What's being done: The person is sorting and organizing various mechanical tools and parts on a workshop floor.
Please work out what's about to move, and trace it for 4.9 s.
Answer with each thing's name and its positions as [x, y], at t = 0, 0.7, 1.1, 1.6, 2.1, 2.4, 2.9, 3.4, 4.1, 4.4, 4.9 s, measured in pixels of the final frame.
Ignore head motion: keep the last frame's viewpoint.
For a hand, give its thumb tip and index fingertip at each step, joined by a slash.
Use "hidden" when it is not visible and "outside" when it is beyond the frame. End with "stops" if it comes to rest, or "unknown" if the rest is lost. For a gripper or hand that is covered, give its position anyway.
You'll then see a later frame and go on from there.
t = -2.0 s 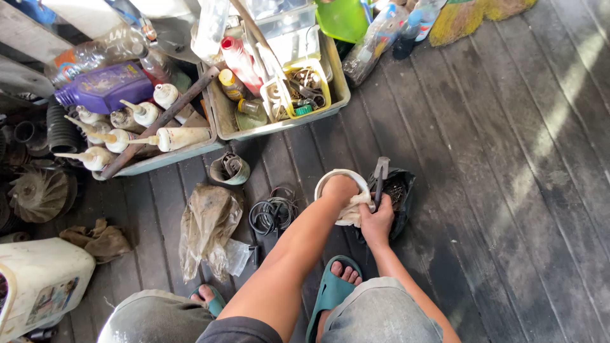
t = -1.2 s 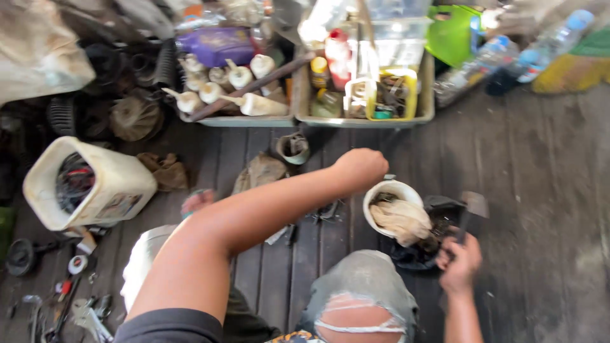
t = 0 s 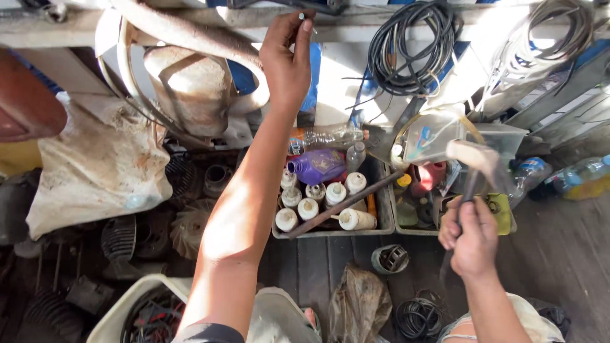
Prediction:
claw hammer: [471, 183] [406, 163] [387, 149] [376, 149] [354, 71] [335, 35] [366, 30] [343, 32] [337, 36] [422, 24] [357, 27]
metal nail: [302, 17] [307, 5] [308, 9] hidden hidden hidden [313, 12] stops
right hand: [467, 203]/[453, 206] [402, 182]/[393, 185] [383, 168]/[376, 172] [370, 168]/[364, 171] [353, 100]/[345, 98] [336, 61]/[337, 50] [345, 69]/[348, 55] [341, 58]/[342, 58] [336, 63]/[337, 62] [381, 53]/[372, 52] [351, 55]/[353, 60]

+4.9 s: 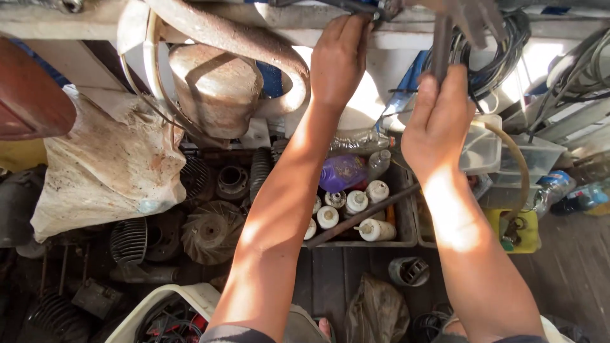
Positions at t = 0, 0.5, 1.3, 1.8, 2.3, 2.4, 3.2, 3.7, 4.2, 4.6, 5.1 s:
claw hammer: [442, 46] [581, 69] [411, 48] [402, 56] [465, 132] [493, 164] [482, 302] [457, 302] [449, 302] [446, 297] [446, 297]
small coil of black cable: [434, 326] [434, 326] [434, 326] [434, 326] [434, 326] [434, 326] [434, 326] [441, 325] [465, 310] [472, 243] [382, 191]
left hand: [367, 26]/[365, 19] [368, 30]/[365, 24] [369, 33]/outside [364, 27]/[364, 16] [363, 52]/[364, 21] [372, 72]/[371, 42] [441, 328]/[466, 314] [438, 317]/[445, 296] [483, 306]/[497, 290] [472, 247]/[500, 224] [369, 176]/[378, 138]
right hand: [430, 77]/[429, 82] [535, 75]/[504, 84] [409, 74]/[413, 82] [399, 87]/[412, 89] [463, 166]/[455, 172] [493, 192]/[486, 198] [508, 327]/[512, 325] [479, 326]/[485, 322] [466, 326]/[470, 317] [522, 267]/[487, 218] [380, 216]/[377, 183]

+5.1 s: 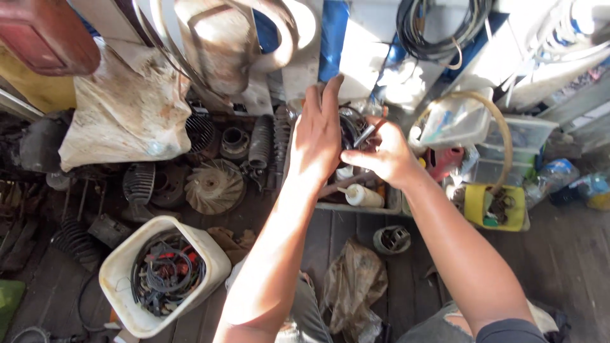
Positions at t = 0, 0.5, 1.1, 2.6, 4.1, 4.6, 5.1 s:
small coil of black cable: [351, 136] outside outside outside stops
left hand: [332, 113]/[337, 74] outside outside [313, 110]/[316, 109] [338, 112]/[341, 116] [339, 111]/[344, 113] [348, 110]/[352, 112]
right hand: [346, 158]/[348, 130] outside outside/[365, 8] [390, 171]/[393, 166] unknown

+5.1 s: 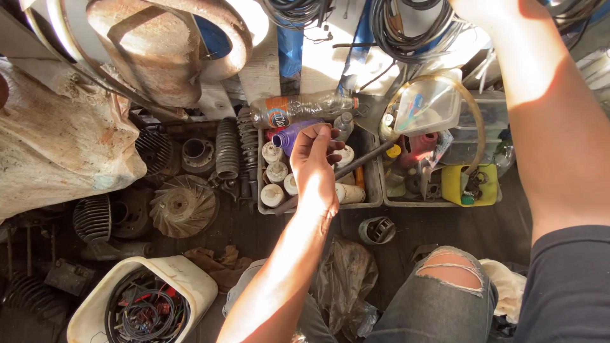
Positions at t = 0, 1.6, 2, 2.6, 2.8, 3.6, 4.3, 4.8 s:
large coil of black cable: [413, 23] [413, 23] [413, 23] outside outside outside [418, 11] [426, 8]
left hand: [323, 129]/[329, 131] [333, 129]/[339, 129] [344, 132]/[349, 134] outside outside [413, 10]/outside outside [422, 4]/outside
right hand: [456, 20]/[461, 23] outside [432, 5]/[423, 9] outside/[403, 4] outside/[421, 19] [445, 1]/[463, 3] outside outside

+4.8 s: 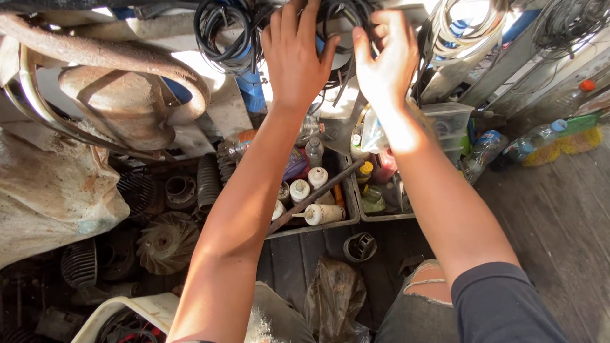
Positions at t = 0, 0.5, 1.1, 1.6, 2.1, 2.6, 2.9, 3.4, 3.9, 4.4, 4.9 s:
large coil of black cable: [338, 40] [341, 45] [333, 46] [329, 52] [325, 56] [330, 45] [330, 45] hidden hidden hidden hidden
black plastic bag of nails: [522, 287] [522, 287] [522, 287] [522, 287] [522, 287] [522, 287] [522, 287] [522, 287] [522, 287] [509, 274] [560, 283]
left hand: [336, 37]/outside [334, 38]/[324, 3] [334, 65]/[320, 43] [303, 141]/[300, 137] [315, 149]/[311, 145] [299, 143]/[294, 139] [300, 153]/[295, 148] [429, 294]/[427, 284] [430, 297]/[415, 291] [438, 306]/[422, 300] [433, 328]/[424, 319]
right hand: [356, 31]/[374, 23] [364, 27]/[355, 3] [365, 28]/[375, 23] unknown

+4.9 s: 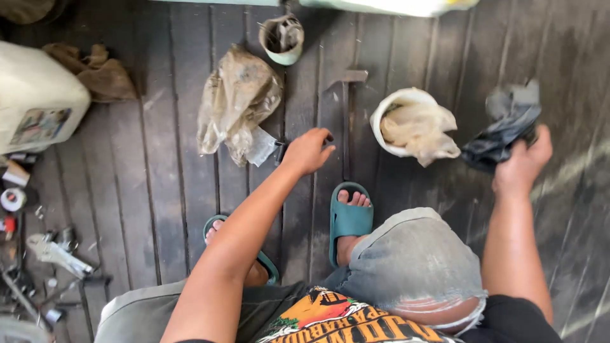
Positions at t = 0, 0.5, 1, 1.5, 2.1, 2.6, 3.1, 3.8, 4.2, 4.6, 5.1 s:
black plastic bag of nails: [505, 129] [394, 122] [408, 128] [391, 115] stops
small pale green cup of parts: [282, 39] [282, 39] [282, 39] [282, 39] [273, 29] outside hidden hidden hidden outside outside
dirty brown plastic bag: [238, 100] [238, 100] [238, 100] [243, 100] [246, 98] [246, 96] [245, 88] [238, 104] [246, 91] [254, 90] [255, 100]
left hand: [332, 148]/[328, 139] [336, 149]/[333, 140] [301, 125]/[290, 100] [270, 158]/[241, 115] [274, 138]/[247, 106] [275, 135]/[249, 104] [252, 130]/[240, 111] [209, 101]/[206, 76] [204, 102]/[208, 78] [232, 119]/[216, 86] [208, 88]/[210, 81]
right hand: [515, 138]/[516, 133] [406, 127]/[401, 120] [416, 153]/[435, 135] [362, 79]/[374, 56] [270, 49]/outside outside unknown

